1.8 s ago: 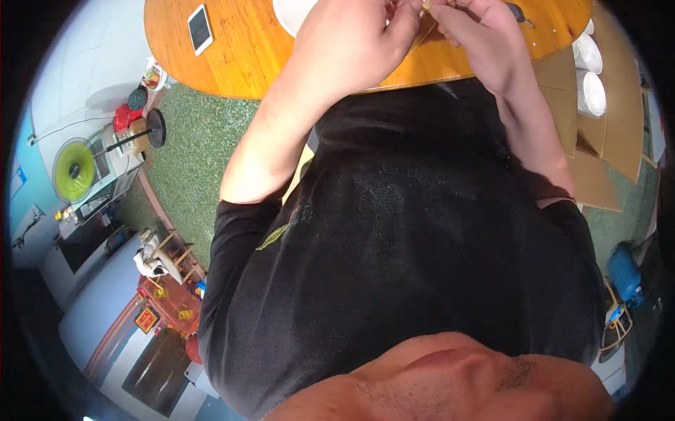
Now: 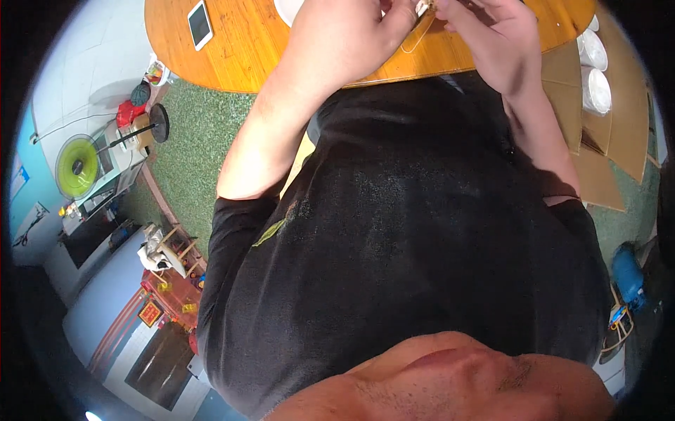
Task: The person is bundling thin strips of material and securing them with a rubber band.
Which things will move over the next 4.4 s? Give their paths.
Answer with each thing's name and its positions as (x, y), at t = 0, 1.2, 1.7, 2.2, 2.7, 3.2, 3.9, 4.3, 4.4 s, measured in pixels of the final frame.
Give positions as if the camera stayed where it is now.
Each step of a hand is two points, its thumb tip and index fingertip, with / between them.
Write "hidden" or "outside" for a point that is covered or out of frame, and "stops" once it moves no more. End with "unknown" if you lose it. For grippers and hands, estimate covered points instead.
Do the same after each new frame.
orange paper bucket with white interior: (289, 8) (287, 8) outside (315, 0) outside outside outside outside outside
tan twine string: (420, 32) (423, 33) (427, 17) (424, 6) (411, 23) outside (403, 27) (393, 47) (385, 47)
left hand: (417, 1)/(406, 5) outside outside outside (401, 21)/outside (367, 22)/outside (398, 38)/(395, 25) (319, 29)/(320, 24) (274, 34)/(281, 27)
right hand: (441, 3)/(441, 3) (432, 14)/(441, 6) (430, 20)/(448, 13) (415, 35)/(415, 28) (418, 13)/(423, 10) outside/(434, 13) (403, 41)/(398, 42) (473, 85)/(469, 77) (480, 84)/(477, 74)

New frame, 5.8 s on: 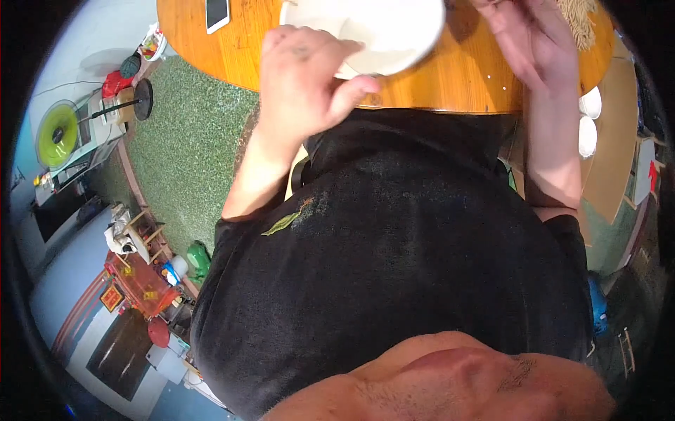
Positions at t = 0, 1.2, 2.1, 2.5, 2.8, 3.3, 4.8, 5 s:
orange paper bucket with white interior: (364, 27) (331, 13) (331, 13) (391, 8) (363, 10) (366, 12) (364, 17) (366, 18)
tan twine string: hidden (494, 39) (440, 65) (454, 38) outside outside (430, 40) (444, 36)
left hand: (384, 82)/(361, 48) (465, 63)/(480, 30) (420, 67)/(445, 51) (488, 47)/outside (445, 34)/(430, 8) (426, 42)/(428, 21) (422, 33)/(423, 35) (427, 32)/(425, 34)
right hand: outside (536, 25)/(514, 5) (445, 80)/(448, 41) (461, 52)/(457, 44) (460, 28)/(466, 36) (470, 38)/(479, 47) (444, 42)/(452, 42) (456, 41)/(465, 36)

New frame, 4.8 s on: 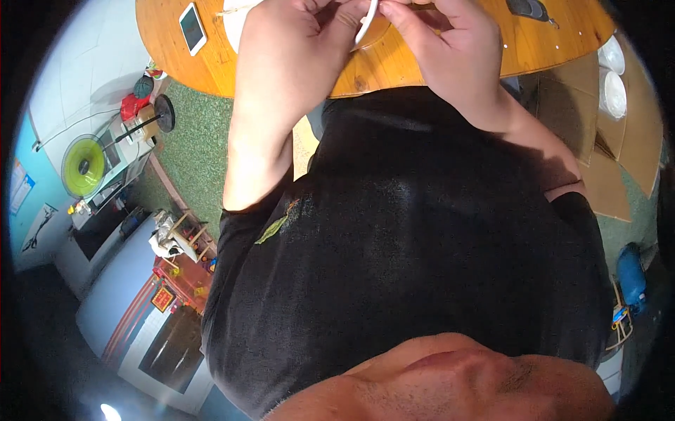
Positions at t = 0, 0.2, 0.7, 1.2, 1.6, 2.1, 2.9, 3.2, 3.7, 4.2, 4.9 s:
orange paper bucket with white interior: (297, 13) (296, 15) (282, 22) (293, 19) (293, 24) (288, 31) (312, 20) (247, 30) (247, 31) (324, 26) (325, 29)
tan twine string: (374, 13) (387, 3) (408, 6) outside outside (401, 20) (372, 3) (383, 6) (401, 11) (395, 22) (401, 23)
left hand: (362, 8)/(368, 9) (364, 6)/(365, 9) (379, 15)/(370, 19) (394, 18)/(392, 9) (395, 37)/(393, 29) (396, 28)/(390, 28) (401, 18)/outside (406, 18)/(406, 0) (399, 15)/(391, 2) (376, 19)/(373, 20) (381, 28)/(381, 15)
right hand: (392, 9)/(399, 7) (404, 4)/outside (442, 15)/(473, 33) outside outside outside (416, 11)/outside outside (428, 17)/outside (415, 43)/(413, 14) (415, 19)/(431, 6)

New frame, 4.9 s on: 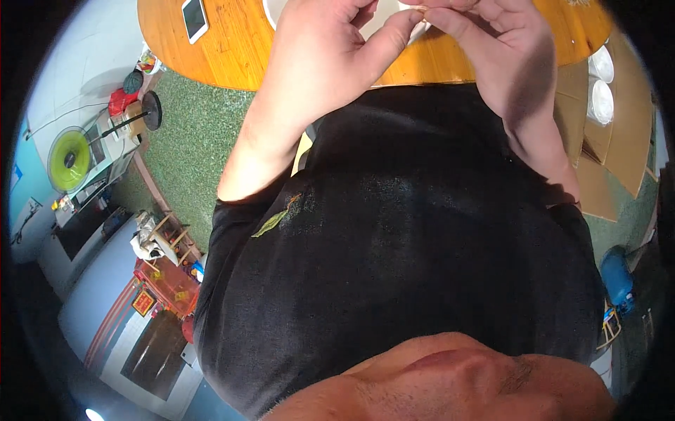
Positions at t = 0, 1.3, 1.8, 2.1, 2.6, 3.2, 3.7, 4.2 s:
orange paper bucket with white interior: (353, 11) (359, 9) (365, 7) (361, 7) (384, 13) (372, 35) (353, 7) (283, 13)
tan twine string: (424, 15) (437, 7) (413, 16) (402, 4) (410, 0) outside outside outside
left hand: (406, 17)/(409, 5) outside outside outside (384, 10)/outside outside outside (429, 6)/outside
right hand: (436, 13)/(453, 4) (452, 24)/(464, 15) (447, 44)/(448, 47) (449, 16)/(439, 19) outside (436, 14)/(430, 16) outside outside

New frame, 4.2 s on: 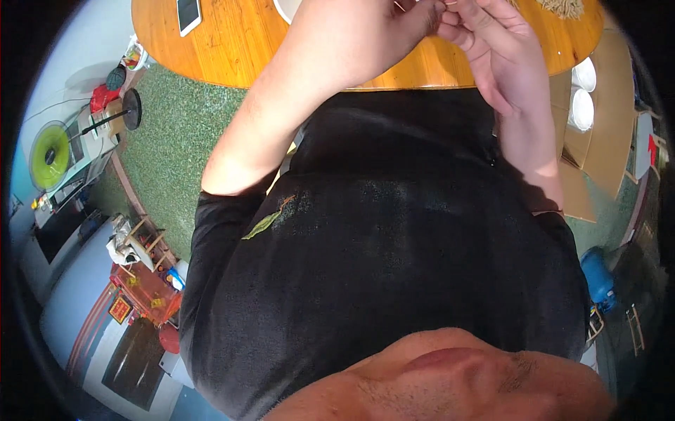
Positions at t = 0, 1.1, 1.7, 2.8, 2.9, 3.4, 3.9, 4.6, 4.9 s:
orange paper bucket with white interior: (287, 8) (287, 16) (295, 21) (356, 3) outside outside (399, 71) hidden hidden
tan twine string: (449, 5) (446, 7) (438, 22) (448, 35) (455, 37) outside (418, 163) hidden hidden
left hand: (429, 13)/(425, 0) (432, 9)/(417, 10) (438, 9)/(439, 4) (419, 25)/(410, 17) (433, 36)/(423, 22) (400, 18)/(395, 12) (276, 194)/(295, 138) (334, 50)/(310, 22) (334, 47)/(312, 25)
right hand: (472, 1)/outside (452, 21)/(450, 9) (448, 27)/(454, 21) (467, 37)/(477, 34) (476, 29)/(488, 29) (483, 14)/outside (527, 59)/(419, 10) unknown

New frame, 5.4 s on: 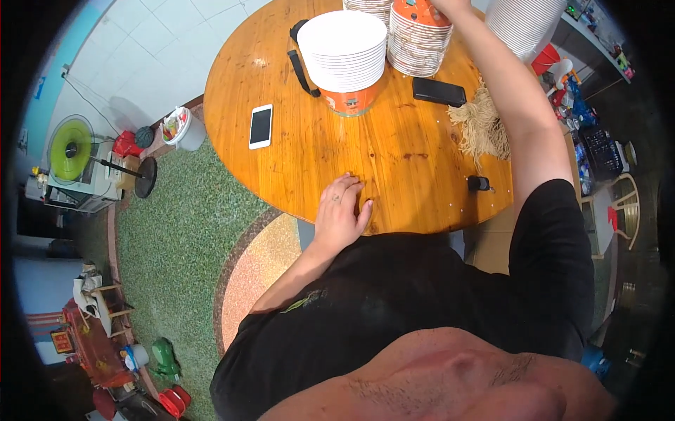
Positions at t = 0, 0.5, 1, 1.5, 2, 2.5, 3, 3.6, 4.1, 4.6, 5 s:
orange paper bucket with white interior: (342, 34) (337, 34) (339, 31) (328, 42) (414, 50) (397, 161) (366, 158) (364, 149) (372, 152) (365, 177) (365, 177)
tan twine string: hidden hidden hidden hidden hidden hidden hidden (475, 150) (454, 169) (420, 193) (424, 192)
left hand: (368, 201)/(361, 186) (368, 202)/(361, 187) (367, 202)/(362, 188) (375, 182)/(346, 151) (376, 103)/(297, 71) (326, 122)/(302, 105) (383, 204)/(388, 191) (375, 193)/(377, 182) (388, 205)/(388, 189) (409, 216)/(408, 204) (391, 212)/(401, 212)
right hand: outside (345, 65)/(348, 49) (340, 51)/(346, 50) (348, 48)/(352, 46) (476, 31)/(472, 23) (418, 204)/(417, 195) (431, 185)/(433, 174) (473, 152)/(478, 153) (460, 159)/(456, 164) (429, 189)/(421, 190) (420, 197)/(413, 197)

